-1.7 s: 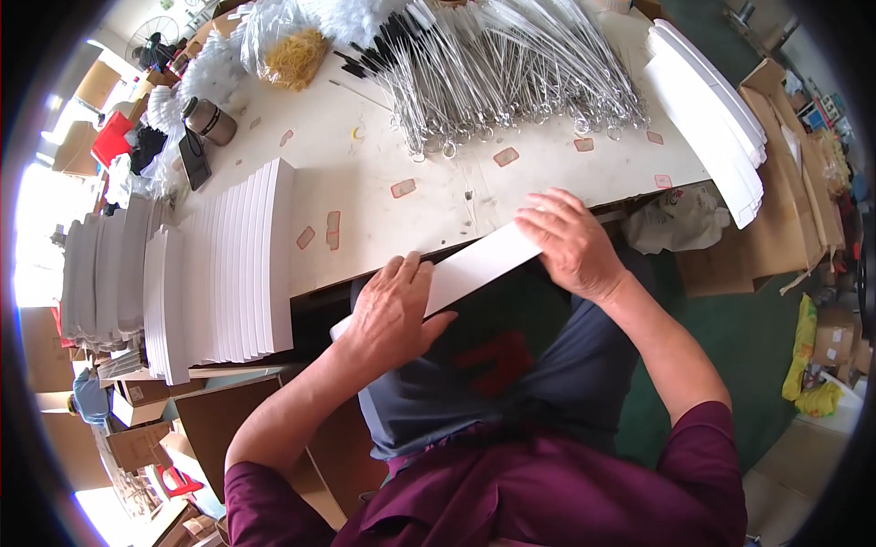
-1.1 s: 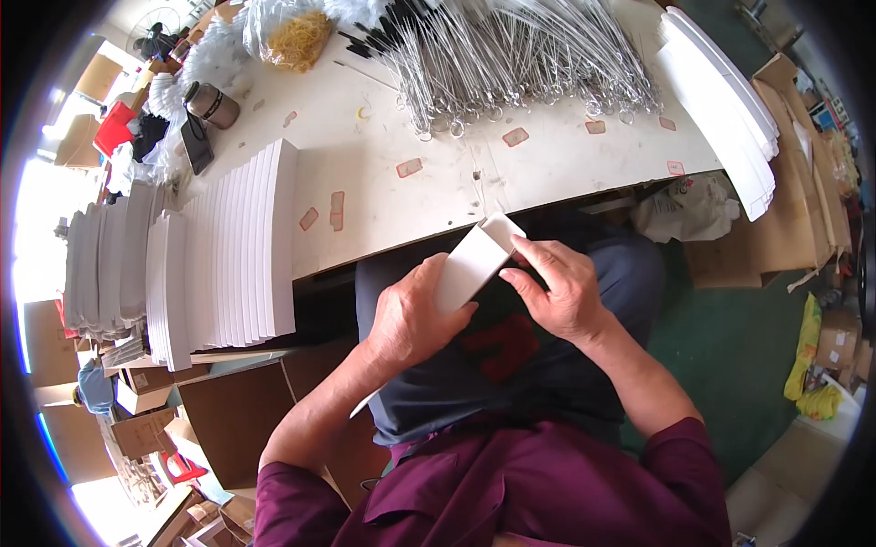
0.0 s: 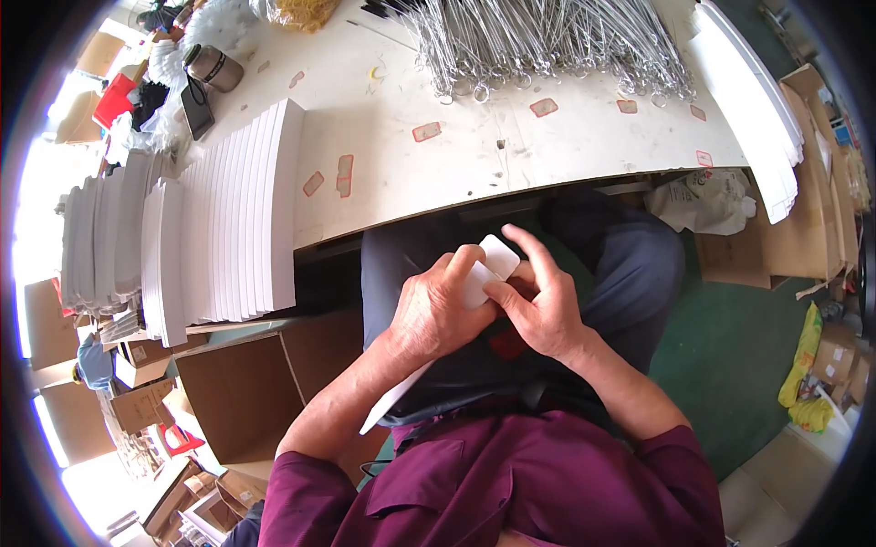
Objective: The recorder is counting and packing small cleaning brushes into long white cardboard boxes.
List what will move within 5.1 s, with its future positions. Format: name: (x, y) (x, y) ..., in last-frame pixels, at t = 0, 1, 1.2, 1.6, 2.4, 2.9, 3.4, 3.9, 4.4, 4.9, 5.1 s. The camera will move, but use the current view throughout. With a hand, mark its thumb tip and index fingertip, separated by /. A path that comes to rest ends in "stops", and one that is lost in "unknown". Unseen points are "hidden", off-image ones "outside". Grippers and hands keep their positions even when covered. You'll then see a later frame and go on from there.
long white cardboard box: (445, 317) (444, 323) (440, 321) (432, 320) (439, 323) (456, 196) (463, 159) stops
left hand: (491, 298)/(481, 257) (491, 298)/(468, 255) (482, 303)/(467, 258) (482, 311)/(473, 260) (481, 301)/(471, 253) (466, 222)/(462, 164) (434, 96)/(417, 91) (438, 110)/(424, 100) (429, 87)/(420, 81) (395, 62)/(391, 53) (398, 62)/(408, 53)
right hand: (492, 281)/(498, 247) (482, 270)/(491, 270) (486, 265)/(493, 271) (493, 264)/(498, 278) (476, 296)/(476, 260) (580, 162)/(591, 133) (549, 157)/(563, 122) (547, 135)/(560, 105) (514, 112)/(518, 85) (428, 95)/(423, 63) (428, 92)/(424, 57)

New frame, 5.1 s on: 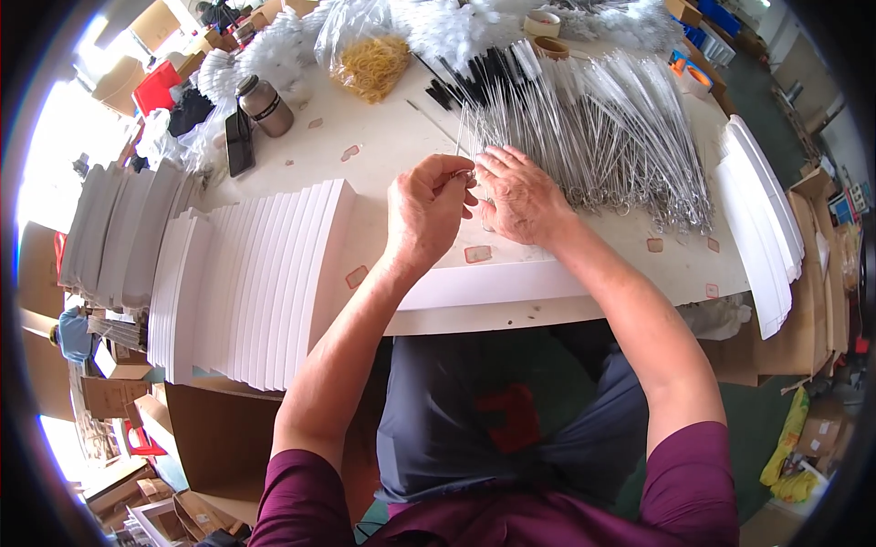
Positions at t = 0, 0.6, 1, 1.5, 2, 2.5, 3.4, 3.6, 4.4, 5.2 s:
bunch of black-bristled brushes: (464, 134) (446, 196) (439, 226) (444, 234) (570, 193) (676, 220) (675, 217) (678, 220) (579, 159) (530, 264)
bunch of white-bristled brushes: hidden hidden hidden hidden hidden hidden (555, 119) (571, 99) (599, 76) (531, 306)
left hand: (460, 175)/(470, 167) (412, 258)/(426, 244) (404, 293)/(424, 276) (422, 331)/(406, 283) (525, 355)/(534, 346) (555, 220)/(550, 218) (575, 188)/(569, 187) (593, 149)/(584, 150) (534, 6)/(553, 19) (447, 142)/(465, 164)
right hand: (476, 202)/(476, 164) (472, 200)/(476, 159) (481, 196)/(486, 172) (453, 215)/(421, 231) (567, 205)/(539, 205) (668, 231)/(653, 236) (667, 237)/(649, 241) (670, 234)/(654, 241) (574, 148)/(561, 154) (554, 295)/(528, 322)

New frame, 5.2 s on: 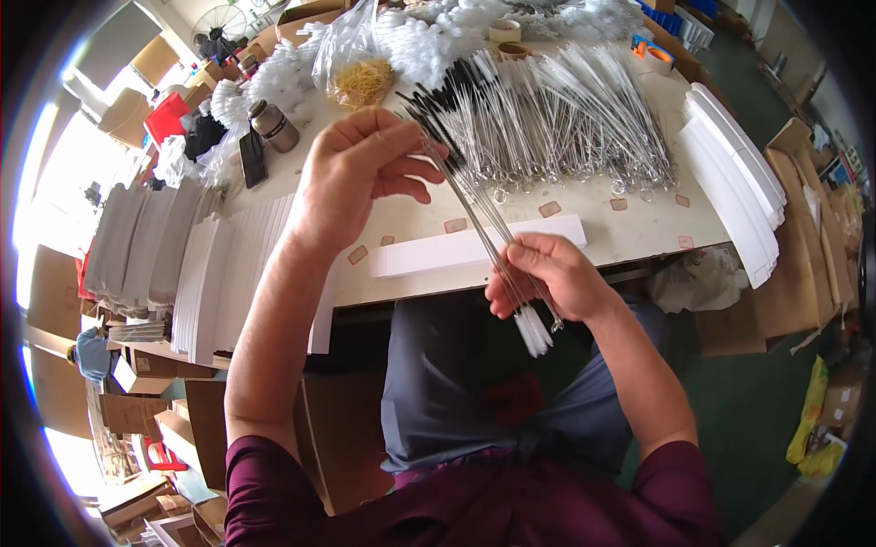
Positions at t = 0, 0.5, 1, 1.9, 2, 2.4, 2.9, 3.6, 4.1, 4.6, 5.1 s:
long white cardboard box: (476, 246) (476, 246) (476, 246) (442, 193) (383, 196) (350, 206) (351, 215) (380, 254) (416, 318) (428, 389) (444, 379)
bunch of black-bristled brushes: (490, 219) (500, 274) (515, 291) (585, 279) (565, 292) (490, 334) (488, 333) (500, 329) hidden hidden hidden
bunch of white-bristled brushes: (486, 243) (493, 283) (510, 292) (582, 279) (561, 293) (488, 337) (489, 338) (502, 333) (504, 337) (505, 342) (507, 347)
left hand: (401, 124)/(415, 137) (420, 191)/(419, 200) (451, 245)/(453, 238) (425, 267)/(411, 255) (405, 230)/(414, 229) (371, 210)/(391, 200) (374, 220)/(399, 210) (421, 265)/(448, 258) (485, 408)/(480, 375) (479, 386)/(472, 359) (485, 384)/(470, 351)
right hand: (514, 242)/(496, 269) (527, 310)/(507, 322) (536, 319)/(519, 332) (600, 312)/(578, 330) (586, 326)/(567, 345) (538, 372)/(530, 389) (534, 366)/(531, 384) (510, 321)/(498, 327) (513, 321)/(521, 332) (493, 347)/(513, 331) (508, 320)/(512, 318)

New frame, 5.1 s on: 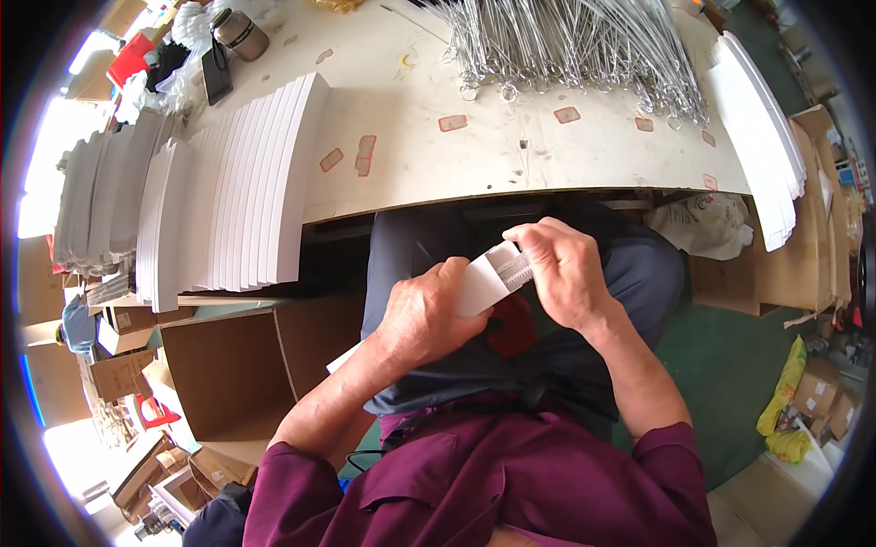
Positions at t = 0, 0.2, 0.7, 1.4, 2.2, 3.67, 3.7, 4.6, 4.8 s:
long white cardboard box: (435, 308) (434, 311) (433, 319) (430, 313) (438, 321) (437, 329) (437, 329) (455, 283) (468, 262)
left hand: (482, 313)/(465, 274) (478, 313)/(461, 276) (481, 311)/(462, 276) (471, 300)/(453, 255) (486, 311)/(482, 260) (484, 311)/(466, 263) (483, 310)/(465, 262) (462, 322)/(444, 258) (452, 313)/(436, 246)
right hand: (516, 239)/(519, 237) (519, 239)/(511, 236) (493, 269)/(482, 235) (487, 289)/(492, 253) (501, 279)/(496, 269) (487, 278)/(488, 278) (486, 281)/(487, 276) (529, 231)/(526, 197) (557, 195)/(551, 167)

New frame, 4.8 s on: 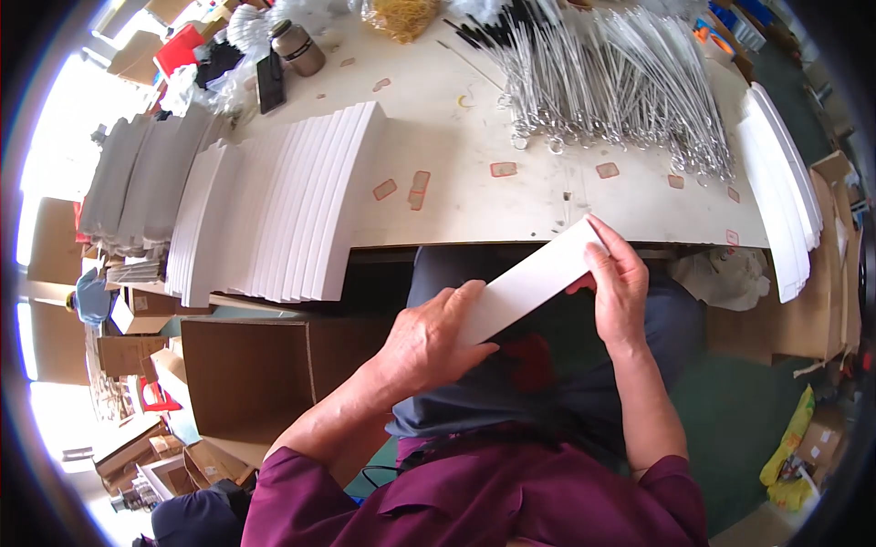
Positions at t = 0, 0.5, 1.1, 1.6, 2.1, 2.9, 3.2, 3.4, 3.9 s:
long white cardboard box: (501, 301) (365, 242) (344, 202) stops
long white cardboard box: hidden hidden hidden hidden (771, 198) (769, 188) (772, 192) (760, 157) (572, 224)
left hand: (482, 348)/(473, 284) (355, 271)/(342, 253) (217, 232)/(203, 226) (430, 222)/(416, 195) (474, 201)/(468, 176) (463, 201)/(459, 176) (463, 200)/(459, 176) (460, 202)/(455, 179) (565, 262)/(584, 200)
right hand: (589, 245)/(585, 217) (564, 208)/(551, 196) (566, 195)/(563, 192) (575, 198)/(570, 197) (725, 232)/(735, 220) (765, 256)/(783, 238) (772, 253)/(792, 240) (761, 235)/(786, 218) (610, 269)/(616, 225)

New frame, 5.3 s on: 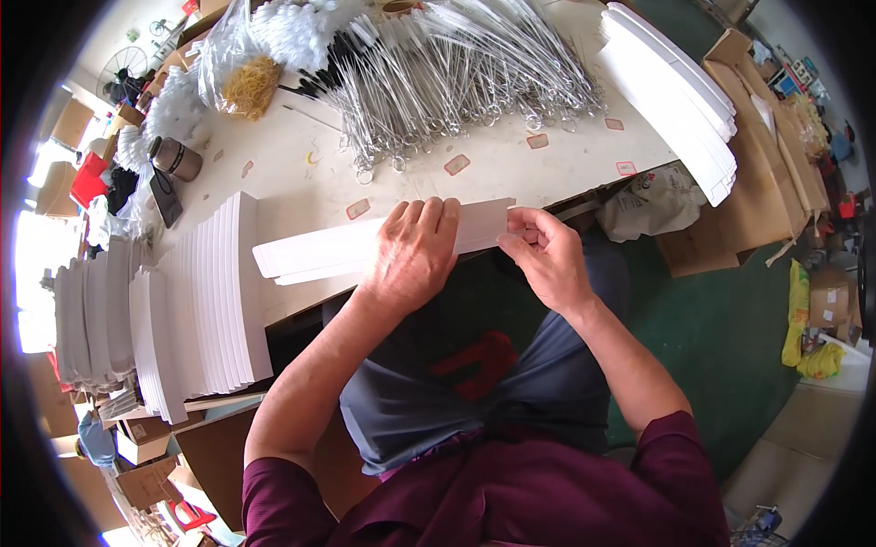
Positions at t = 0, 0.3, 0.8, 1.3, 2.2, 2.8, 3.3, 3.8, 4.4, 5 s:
long white cardboard box: (390, 241) (389, 243) (399, 248) (402, 248) (408, 209) (419, 222) (426, 232) (426, 254) (400, 333) (396, 371)
left hand: (447, 253)/(453, 203) (446, 256)/(452, 207) (452, 257)/(453, 216) (460, 261)/(460, 213) (416, 234)/(400, 190) (423, 247)/(401, 206) (440, 277)/(409, 213) (379, 305)/(348, 260) (423, 346)/(402, 313) (447, 355)/(421, 306)
right hand: (501, 237)/(508, 218) (505, 236)/(500, 229) (512, 229)/(495, 239) (474, 256)/(472, 202) (471, 214)/(453, 173) (477, 226)/(458, 190) (457, 246)/(438, 204) (524, 216)/(505, 186) (487, 286)/(489, 242) (445, 329)/(441, 334)

